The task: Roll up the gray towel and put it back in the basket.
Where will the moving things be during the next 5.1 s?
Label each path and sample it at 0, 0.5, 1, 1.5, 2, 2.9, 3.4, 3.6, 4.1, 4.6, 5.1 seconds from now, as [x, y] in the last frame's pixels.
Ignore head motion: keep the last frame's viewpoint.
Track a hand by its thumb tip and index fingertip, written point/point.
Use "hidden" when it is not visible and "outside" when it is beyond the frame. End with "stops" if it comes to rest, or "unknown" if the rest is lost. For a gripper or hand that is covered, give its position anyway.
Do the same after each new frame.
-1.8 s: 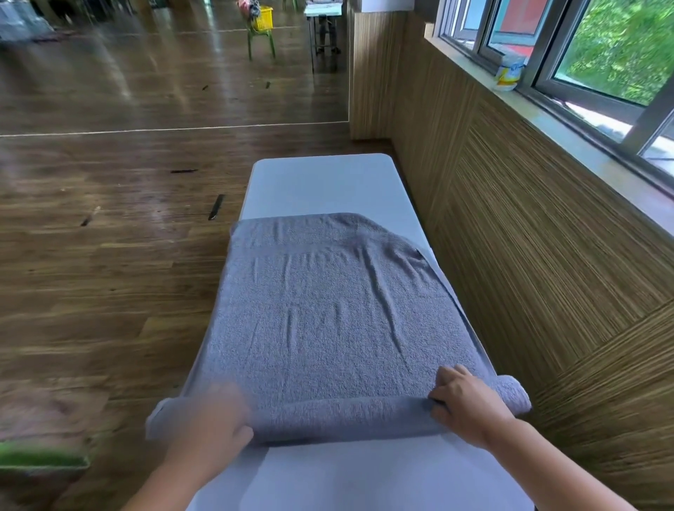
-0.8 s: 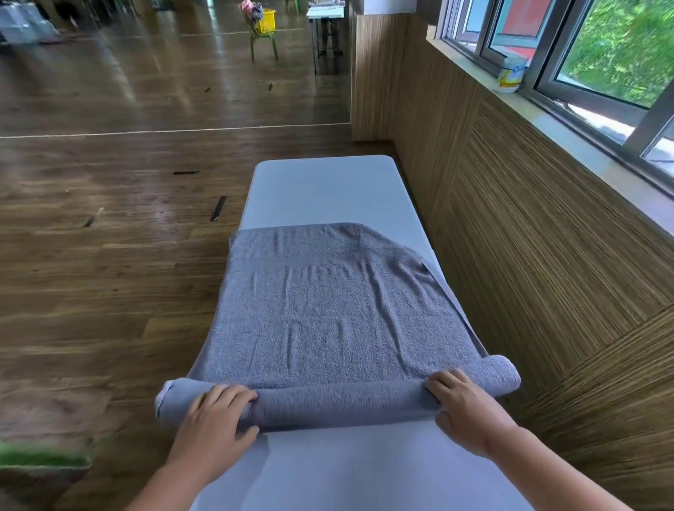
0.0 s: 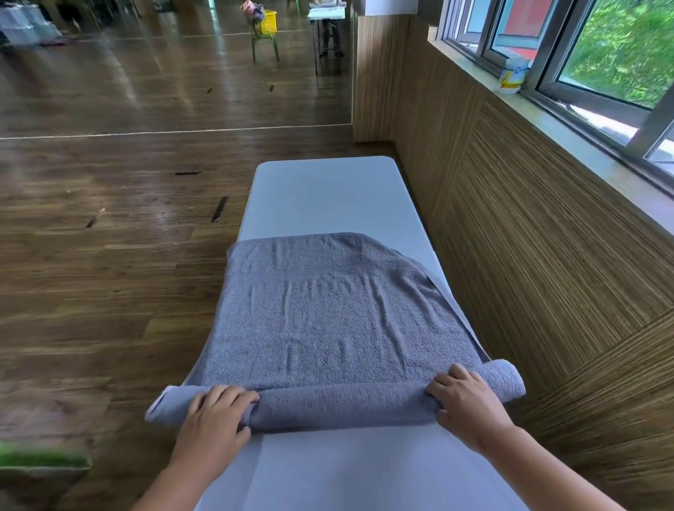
gray towel: [337, 339] [338, 343] [337, 351] [335, 356] [331, 370] [367, 338] [364, 319] [363, 317] [349, 324] [342, 356] [344, 368]
left hand: [248, 440]/[255, 412] [253, 409]/[254, 406] [249, 423]/[249, 415] [247, 435]/[252, 420] [244, 479]/[258, 439] [374, 287]/[377, 276] [365, 271]/[369, 272] [369, 267]/[374, 265] [317, 312]/[313, 296] [295, 336]/[294, 314] [246, 471]/[261, 431]
right hand: [441, 421]/[438, 412] [437, 403]/[431, 403] [431, 392]/[429, 393] [436, 405]/[441, 408] [437, 422]/[428, 410] [427, 296]/[425, 296] [452, 282]/[448, 284] [472, 285]/[469, 282] [414, 310]/[412, 289] [425, 328]/[420, 312] [442, 458]/[423, 421]

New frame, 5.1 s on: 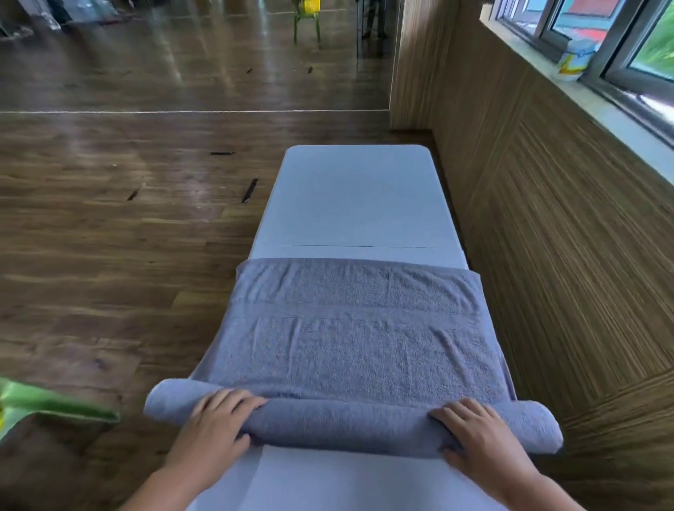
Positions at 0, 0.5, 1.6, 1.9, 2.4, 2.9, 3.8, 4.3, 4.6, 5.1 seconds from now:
left hand: [247, 453]/[265, 416] [253, 407]/[252, 404] [245, 410]/[250, 399] [262, 385]/[262, 379] [259, 385]/[263, 376] [270, 400]/[273, 382] [279, 378]/[288, 363] [278, 406]/[289, 372] [282, 371]/[293, 349] [337, 382]/[353, 344]
right hand: [447, 470]/[430, 428] [442, 421]/[440, 417] [443, 418]/[451, 415] [439, 400]/[439, 398] [438, 390]/[441, 391] [426, 410]/[434, 400] [417, 381]/[409, 375] [419, 405]/[413, 388] [426, 379]/[418, 360] [373, 401]/[371, 368]

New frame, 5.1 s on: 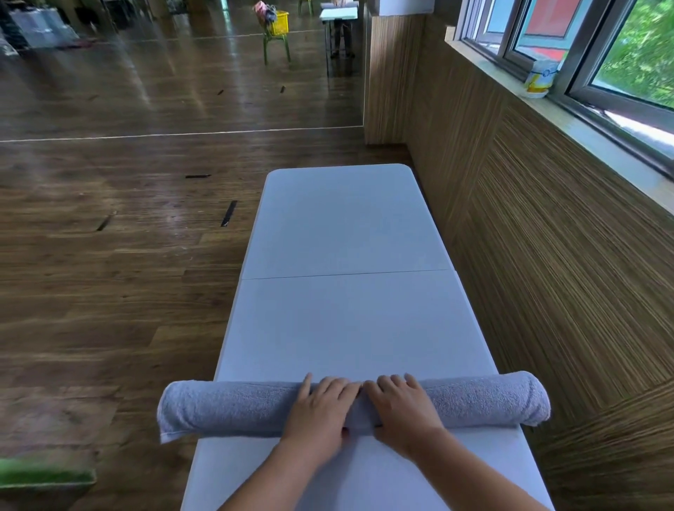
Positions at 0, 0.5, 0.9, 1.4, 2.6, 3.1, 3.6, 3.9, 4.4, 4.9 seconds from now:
gray towel: [356, 405] [359, 366] [372, 350] [380, 381] outside outside outside outside outside outside
left hand: [344, 431]/[358, 386] [274, 378]/[258, 349] [359, 354]/[338, 359] [380, 393]/[383, 363] outside/[49, 487] outside outside outside outside outside
right hand: [384, 450]/[378, 411] [447, 384]/[461, 367] [382, 365]/[407, 353] [388, 425]/[378, 359] [186, 493]/[137, 429] outside outside outside outside outside

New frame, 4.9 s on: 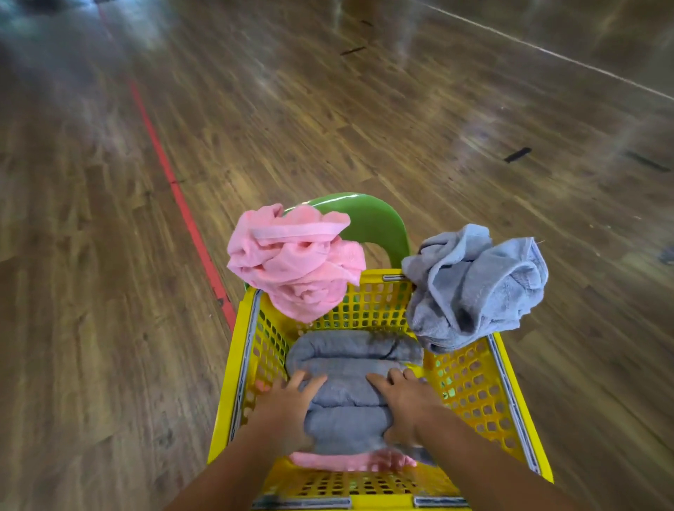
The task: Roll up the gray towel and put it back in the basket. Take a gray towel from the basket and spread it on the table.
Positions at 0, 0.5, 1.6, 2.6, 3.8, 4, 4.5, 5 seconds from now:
gray towel: [348, 413] [350, 426] [384, 388] hidden hidden hidden hidden hidden
gray towel: [474, 287] [474, 287] [478, 294] [646, 318] hidden hidden hidden hidden
left hand: [314, 439]/[325, 370] [317, 439]/[325, 377] [497, 272]/[465, 322] outside/[650, 260] unknown
right hand: [386, 438]/[371, 373] [384, 436]/[375, 379] [464, 263]/[427, 230] outside/[667, 310] unknown

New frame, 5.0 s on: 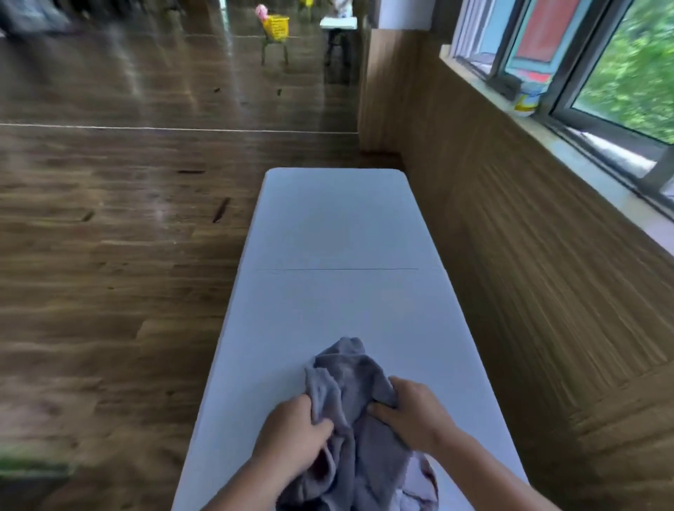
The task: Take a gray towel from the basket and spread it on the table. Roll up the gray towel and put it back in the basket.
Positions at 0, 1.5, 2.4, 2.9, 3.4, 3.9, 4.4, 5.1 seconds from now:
gray towel: [353, 427] [349, 216] [337, 238] [337, 332] [355, 385] [350, 372] stops
left hand: [329, 419]/[316, 426] [280, 167]/[281, 177] [170, 299]/[184, 289] [122, 491]/[156, 461] outside outside/[333, 484] [254, 461]/[245, 417] [232, 473]/[228, 440]
right hand: [372, 406]/[387, 407] [413, 203]/[416, 201] [487, 308]/[480, 300] [545, 491]/[547, 481] outside outside/[360, 487] [442, 465]/[447, 418] [486, 486]/[480, 454]

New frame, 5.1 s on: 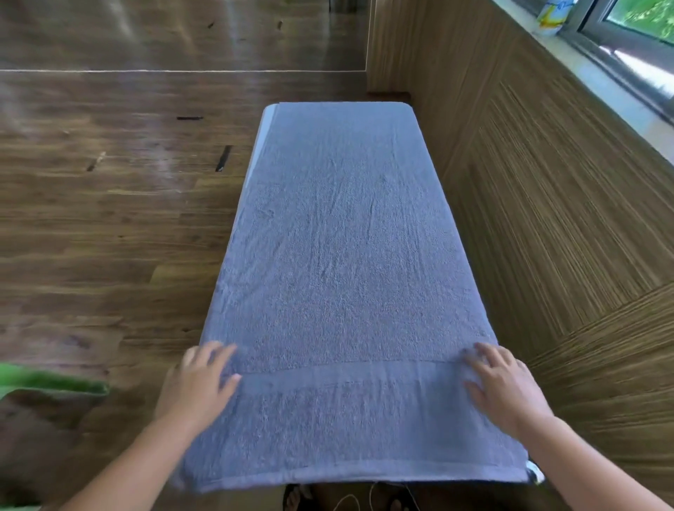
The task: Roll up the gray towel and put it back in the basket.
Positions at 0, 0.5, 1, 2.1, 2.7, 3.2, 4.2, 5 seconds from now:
gray towel: [350, 295] [353, 304] [353, 295] [353, 282] [344, 270] [347, 257] [350, 238] [347, 231]
left hand: [240, 376]/[234, 351] [323, 479]/[332, 467] [183, 465]/[190, 460] [211, 432]/[216, 432] [217, 416]/[231, 391] [221, 377]/[216, 383] [253, 344]/[263, 335] [253, 338]/[261, 328]
right hand: [469, 390]/[467, 365] [391, 489]/[391, 476] [526, 454]/[525, 452] [508, 425]/[506, 427] [498, 418]/[480, 389] [481, 359]/[481, 372] [460, 342]/[449, 334] [453, 345]/[441, 329]

